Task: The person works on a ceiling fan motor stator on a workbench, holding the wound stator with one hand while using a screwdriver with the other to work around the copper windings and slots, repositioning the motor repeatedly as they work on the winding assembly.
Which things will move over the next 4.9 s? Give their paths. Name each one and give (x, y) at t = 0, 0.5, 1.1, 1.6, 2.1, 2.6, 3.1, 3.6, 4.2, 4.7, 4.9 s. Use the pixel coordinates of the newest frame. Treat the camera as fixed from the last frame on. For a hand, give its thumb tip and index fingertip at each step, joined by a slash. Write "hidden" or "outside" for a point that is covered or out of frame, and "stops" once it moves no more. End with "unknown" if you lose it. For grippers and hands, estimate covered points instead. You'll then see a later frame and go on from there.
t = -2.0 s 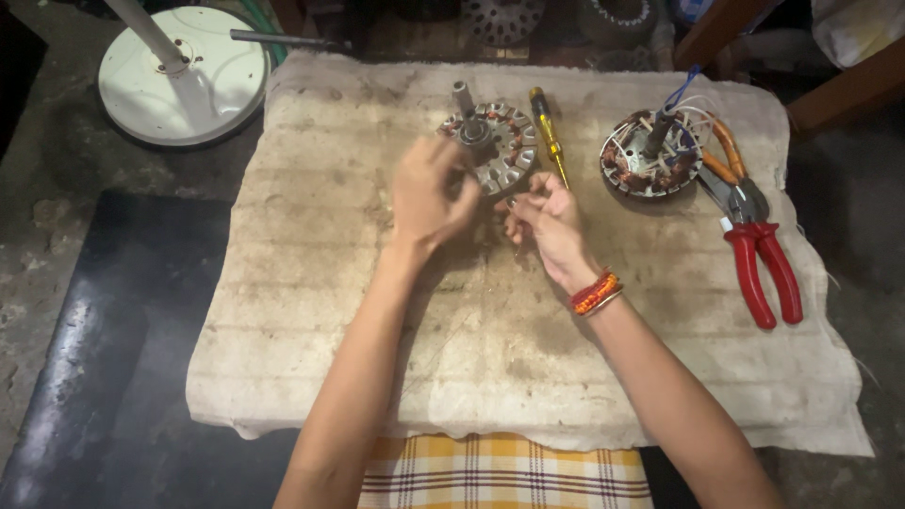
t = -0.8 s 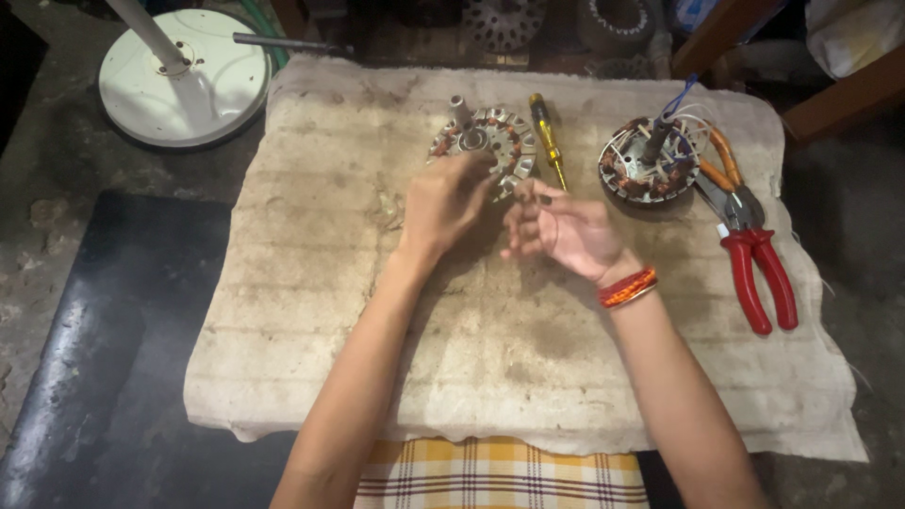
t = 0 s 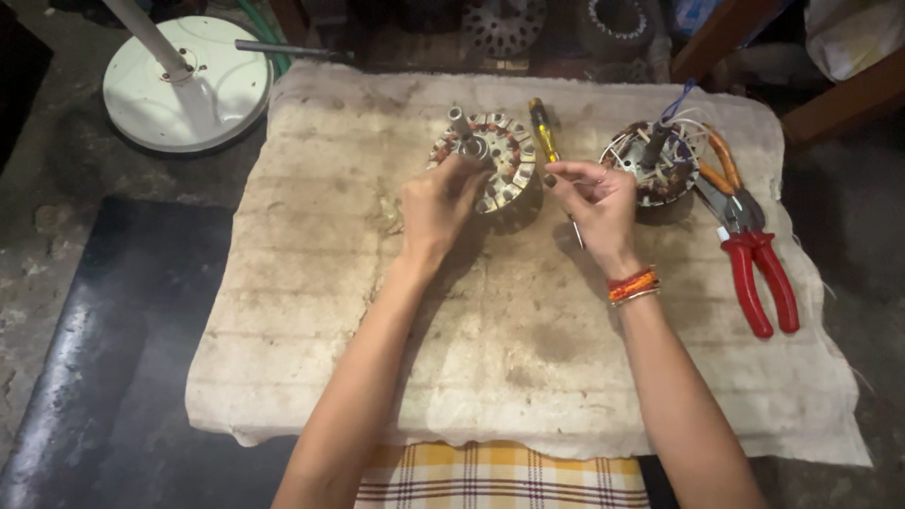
left hand: (485, 172)/(478, 163) (483, 175)/(476, 175) (483, 173)/(486, 167) (484, 188)/(494, 172) (486, 189)/(499, 171) (489, 187)/(497, 170) (487, 185)/(495, 164) (489, 208)/(499, 169) (490, 177)/(491, 162) stops
right hand: (552, 180)/(549, 167) (541, 197)/(537, 185) (538, 201)/(530, 191) (513, 217)/(507, 208) (497, 235)/(494, 243) (505, 219)/(497, 212) (516, 220)/(508, 220) (522, 196)/(514, 188) (542, 189)/(537, 175) (539, 196)/(535, 187) (537, 203)/(534, 194)

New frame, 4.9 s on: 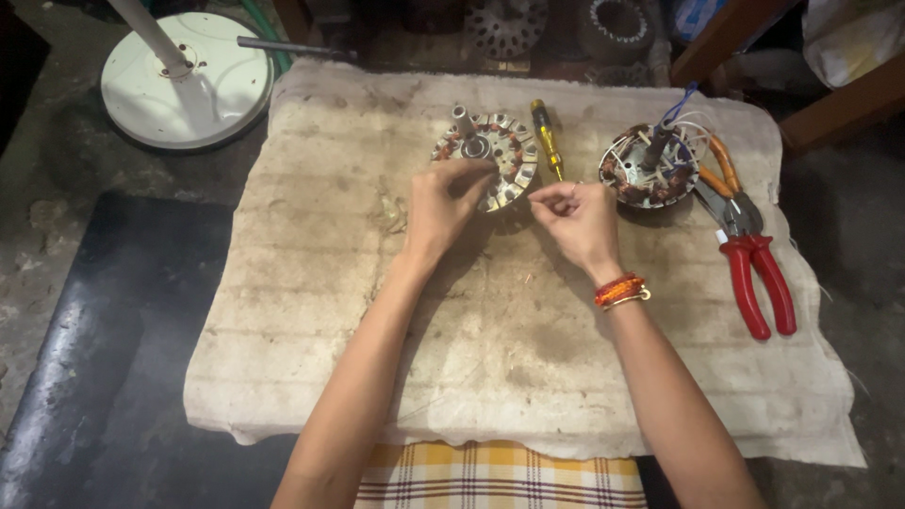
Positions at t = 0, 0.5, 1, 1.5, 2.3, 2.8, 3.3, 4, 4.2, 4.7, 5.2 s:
left hand: (491, 179)/(491, 161) (484, 182)/(492, 164) (489, 183)/(490, 167) (481, 180)/(491, 162) (500, 196)/(496, 179) (488, 187)/(493, 173) (489, 179)/(490, 162) (480, 186)/(488, 153) (484, 185)/(492, 153) (492, 209)/(497, 150) (508, 201)/(501, 164)
right hand: (537, 205)/(533, 195) (514, 222)/(506, 211) (508, 244)/(490, 225) (518, 239)/(510, 218) (530, 203)/(531, 165) (532, 208)/(527, 169) (543, 206)/(542, 186) (500, 234)/(500, 242) (489, 223)/(505, 245) (515, 210)/(531, 204) (520, 211)/(530, 170)

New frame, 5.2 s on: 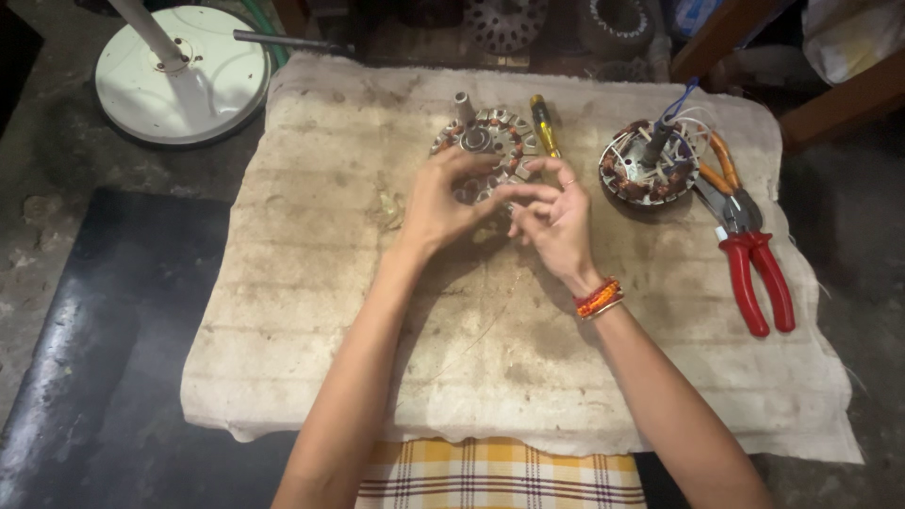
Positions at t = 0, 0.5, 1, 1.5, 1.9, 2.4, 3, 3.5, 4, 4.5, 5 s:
left hand: (507, 198)/(500, 160) (485, 178)/(486, 165) (485, 163)/(483, 157) (483, 166)/(485, 161) (483, 177)/(490, 165) (484, 176)/(491, 165) (486, 182)/(490, 168) (486, 183)/(493, 168) (500, 196)/(496, 161) (457, 164)/(469, 146) (459, 149)/(472, 140)
right hand: (519, 207)/(529, 166) (537, 210)/(536, 187) (577, 194)/(578, 163) (538, 195)/(536, 185) (536, 201)/(532, 196) (525, 213)/(525, 205) (497, 228)/(487, 219) (516, 199)/(514, 193) (510, 201)/(507, 194) (555, 200)/(569, 186) (508, 200)/(504, 181)

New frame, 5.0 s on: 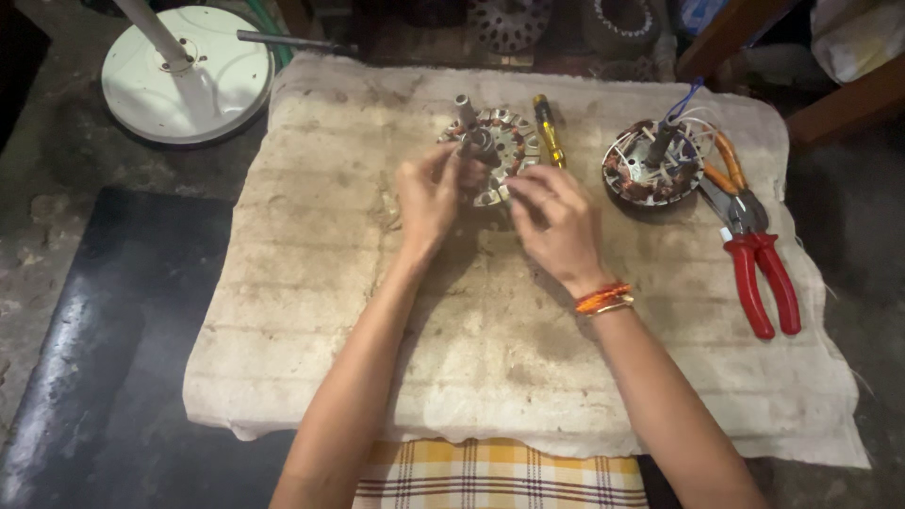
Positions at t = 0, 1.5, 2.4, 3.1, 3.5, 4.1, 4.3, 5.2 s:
left hand: (462, 148)/(475, 139) (493, 194)/(515, 154) (491, 193)/(517, 148) (493, 193)/(518, 151) (496, 195)/(507, 171) (500, 207)/(507, 174) (506, 215)/(508, 169) (493, 211)/(497, 169)
right hand: (512, 200)/(507, 181) (528, 188)/(528, 178) (532, 194)/(536, 164) (549, 195)/(550, 145) (567, 175)/(580, 145) (546, 193)/(557, 167) (534, 199)/(539, 183) (519, 204)/(537, 199)

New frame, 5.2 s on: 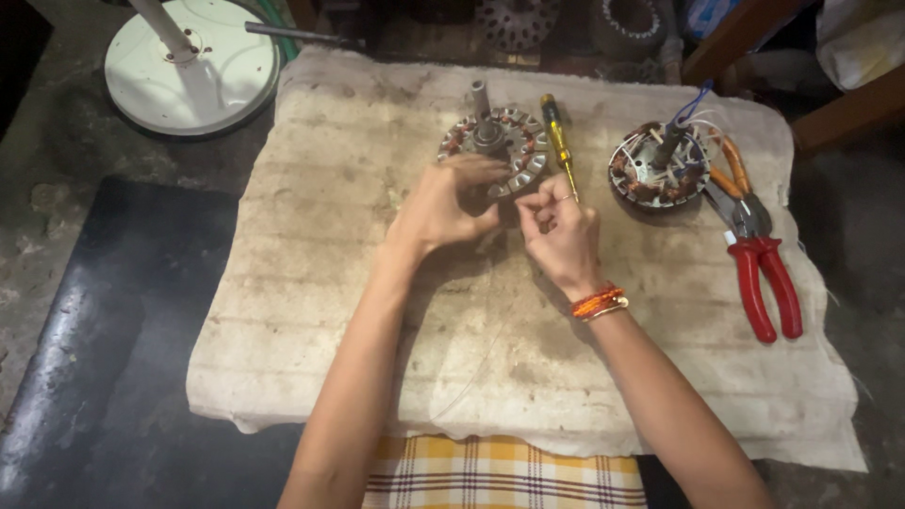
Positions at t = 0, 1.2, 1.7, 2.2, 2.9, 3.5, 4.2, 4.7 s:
left hand: (497, 210)/(502, 168) (512, 192)/(502, 181) (497, 166)/(488, 167) (500, 172)/(491, 164) (505, 217)/(506, 169) (501, 198)/(506, 163) stops
right hand: (523, 203)/(541, 198) (537, 191)/(557, 183) (548, 200)/(565, 171) (544, 195)/(556, 178) (543, 194)/(547, 171) (525, 210)/(523, 195) (523, 202)/(542, 186) (506, 212)/(524, 190)

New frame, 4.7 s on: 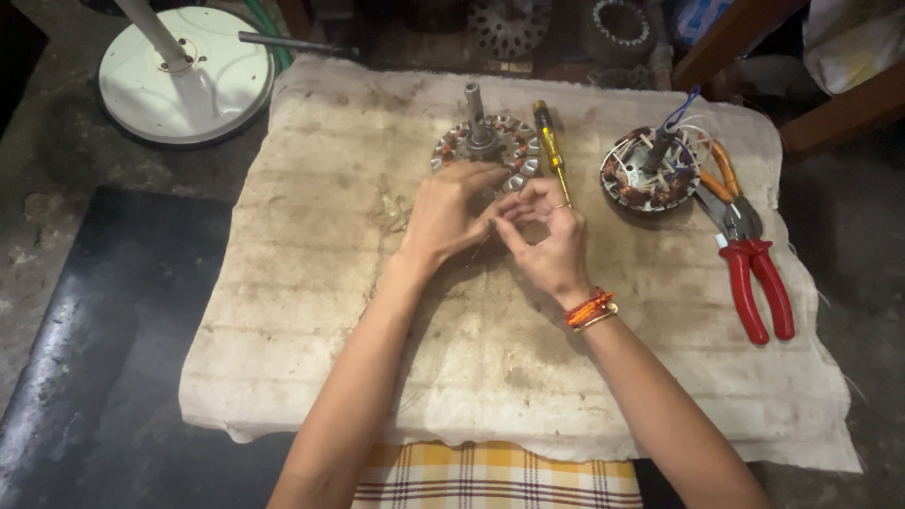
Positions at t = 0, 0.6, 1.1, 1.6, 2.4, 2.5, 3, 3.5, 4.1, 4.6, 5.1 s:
right hand: (500, 217)/(518, 195) (521, 204)/(533, 179) (530, 198)/(547, 171) (522, 206)/(529, 178) (524, 203)/(532, 178) (523, 202)/(530, 176) (530, 216)/(533, 186) (526, 219)/(548, 160) (507, 207)/(537, 185) (507, 208)/(533, 189) (513, 186)/(539, 167)

